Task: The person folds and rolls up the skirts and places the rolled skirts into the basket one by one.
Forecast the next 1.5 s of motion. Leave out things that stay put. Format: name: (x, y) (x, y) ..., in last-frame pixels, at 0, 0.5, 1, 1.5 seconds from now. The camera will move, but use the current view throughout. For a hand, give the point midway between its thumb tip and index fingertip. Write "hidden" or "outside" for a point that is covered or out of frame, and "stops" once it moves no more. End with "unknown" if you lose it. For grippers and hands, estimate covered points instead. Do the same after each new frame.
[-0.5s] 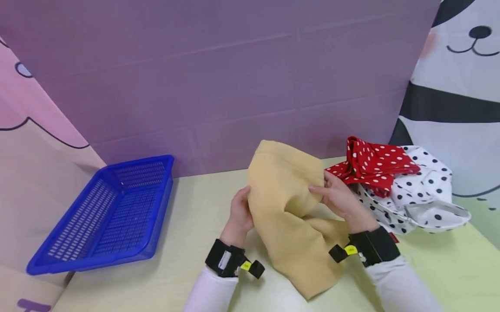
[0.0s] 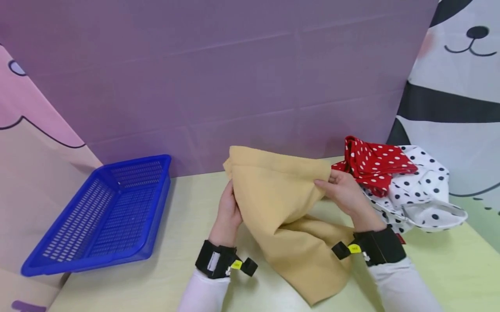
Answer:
yellow skirt: (289, 221) (292, 218) (288, 219) (275, 210)
left hand: (242, 172) (223, 171) (217, 177) (200, 161)
right hand: (313, 177) (342, 164) (341, 176) (332, 156)

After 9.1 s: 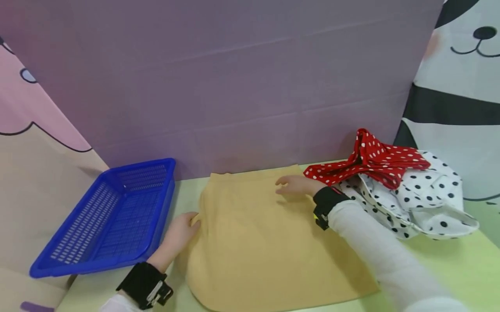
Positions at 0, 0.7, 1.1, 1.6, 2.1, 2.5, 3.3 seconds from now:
yellow skirt: (272, 243) (277, 245) (280, 244) (291, 243) (292, 239) (295, 241) (289, 240)
left hand: (203, 222) (247, 213) (257, 221) (267, 244) (318, 270) (309, 292) (263, 221)
right hand: (276, 188) (228, 194) (247, 179) (267, 164) (270, 168) (277, 174) (275, 161)

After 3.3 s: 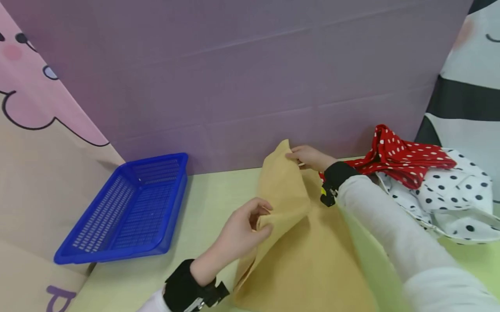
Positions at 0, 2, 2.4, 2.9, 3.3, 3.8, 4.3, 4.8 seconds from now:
right hand: (287, 158) (316, 176) (317, 176) (319, 180) (317, 206) (309, 214) (311, 229) (325, 200)

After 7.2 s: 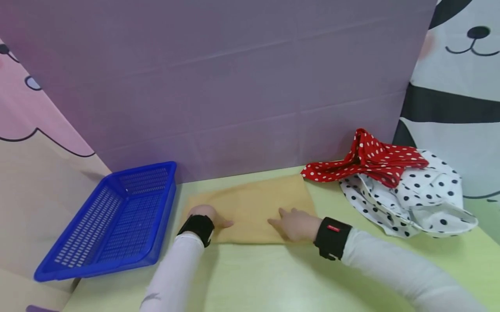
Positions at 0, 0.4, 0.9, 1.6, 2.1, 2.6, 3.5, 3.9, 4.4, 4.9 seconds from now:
yellow skirt: (256, 213) (247, 209) (253, 213) (255, 215) (267, 232) (279, 229) stops
left hand: (222, 222) (222, 228) (231, 245) (231, 227) (248, 243) (263, 240) (255, 243) (257, 242) (270, 268) (282, 294)
right hand: (277, 225) (281, 211) (301, 202) (279, 223) (290, 214) (298, 201) (301, 238) (303, 250) (309, 269) (312, 279)

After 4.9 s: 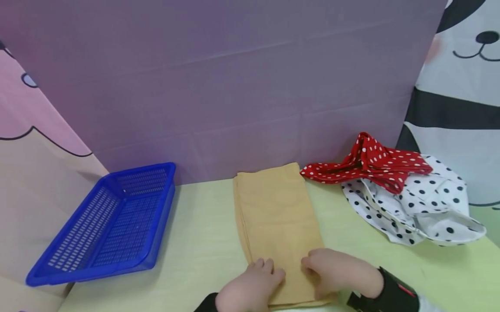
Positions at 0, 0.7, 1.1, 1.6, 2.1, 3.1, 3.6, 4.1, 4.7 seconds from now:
yellow skirt: (280, 234) (279, 231) (278, 226) (277, 222) (278, 222) (277, 218) (276, 213) (275, 211) (275, 208)
left hand: (284, 302) (275, 287) (273, 271) (278, 253) (292, 275) (277, 269) (278, 244) (275, 236) (280, 240)
right hand: (315, 287) (309, 291) (313, 272) (309, 254) (311, 252) (312, 257) (306, 242) (304, 235) (300, 230)

